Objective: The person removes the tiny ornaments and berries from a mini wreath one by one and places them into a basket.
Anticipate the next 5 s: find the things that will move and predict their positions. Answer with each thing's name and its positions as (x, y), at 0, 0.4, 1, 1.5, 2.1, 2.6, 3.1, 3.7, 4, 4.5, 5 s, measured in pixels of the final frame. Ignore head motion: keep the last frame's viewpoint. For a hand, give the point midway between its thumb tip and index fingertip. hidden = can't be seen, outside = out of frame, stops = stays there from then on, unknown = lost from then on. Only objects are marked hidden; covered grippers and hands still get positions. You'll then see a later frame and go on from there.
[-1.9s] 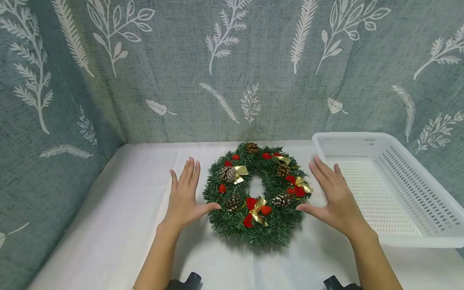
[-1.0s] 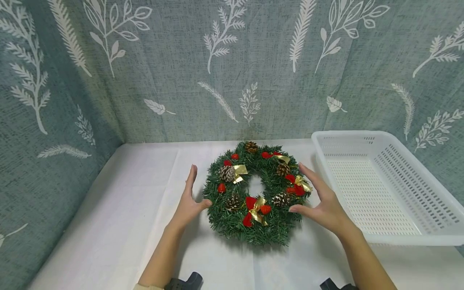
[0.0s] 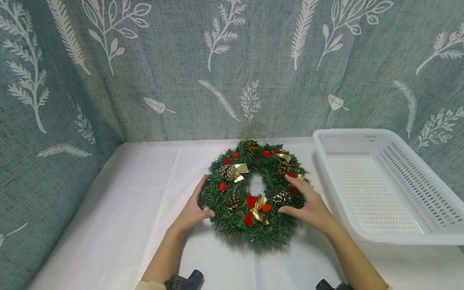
white-tipped pine cone: (282, 199) (282, 199) (282, 199) (283, 198) (283, 196) (283, 195) (285, 193) (289, 191) (295, 190) (305, 185) (326, 179)
right hand: (276, 193) (274, 195) (274, 197) (274, 196) (275, 195) (276, 194) (278, 191) (281, 192) (285, 191) (296, 186) (315, 178)

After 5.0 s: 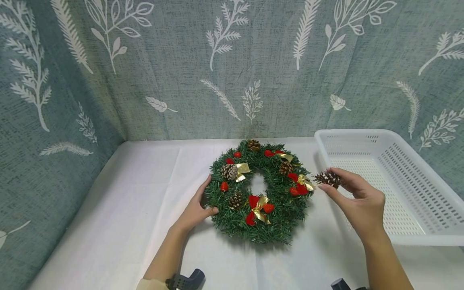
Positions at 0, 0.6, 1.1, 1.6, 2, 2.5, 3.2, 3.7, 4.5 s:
white-tipped pine cone: (328, 179) (353, 172) (370, 168) (385, 165) (396, 167) (401, 170) (379, 210) stops
right hand: (317, 178) (345, 171) (363, 166) (380, 163) (389, 163) (395, 164) (391, 165) (388, 163) (381, 162)

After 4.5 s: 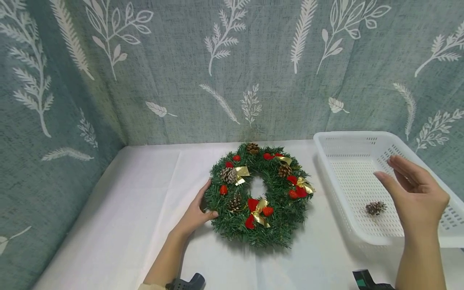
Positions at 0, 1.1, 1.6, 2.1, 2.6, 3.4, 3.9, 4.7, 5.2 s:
right hand: (379, 164) (351, 171) (326, 177) (307, 183) (297, 185) (286, 189) (285, 192) (284, 194) (283, 196)

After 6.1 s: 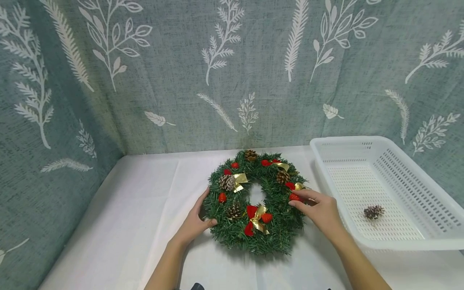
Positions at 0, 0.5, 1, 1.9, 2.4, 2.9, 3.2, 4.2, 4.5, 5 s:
small red berry ornament: (294, 197) (300, 194) (321, 187) (361, 177) (376, 175) (384, 174) (386, 174) (344, 203) stops
right hand: (284, 197) (292, 194) (312, 189) (352, 176) (369, 173) (376, 171) (378, 171) (376, 169) (370, 169) (347, 172)

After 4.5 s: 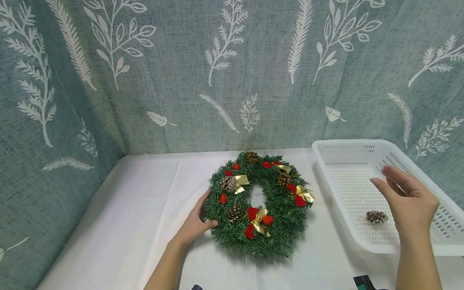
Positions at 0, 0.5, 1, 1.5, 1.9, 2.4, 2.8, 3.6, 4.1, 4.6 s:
right hand: (373, 172) (349, 175) (310, 177) (282, 190) (267, 201) (261, 209) (259, 213) (256, 220) (257, 220) (260, 214)

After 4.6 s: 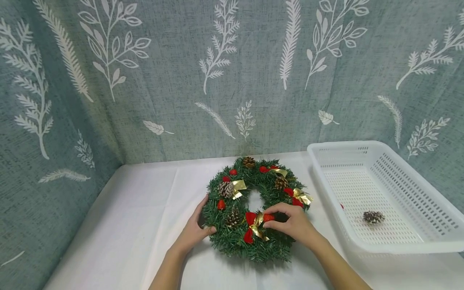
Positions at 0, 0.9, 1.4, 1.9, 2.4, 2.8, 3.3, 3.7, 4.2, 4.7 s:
small red berry ornament: (268, 217) (290, 198) (322, 182) (349, 175) (367, 173) (374, 172) (376, 172) (352, 207) stops
right hand: (258, 218) (280, 198) (312, 183) (338, 176) (356, 171) (364, 171) (367, 170) (369, 167) (363, 167) (350, 167)

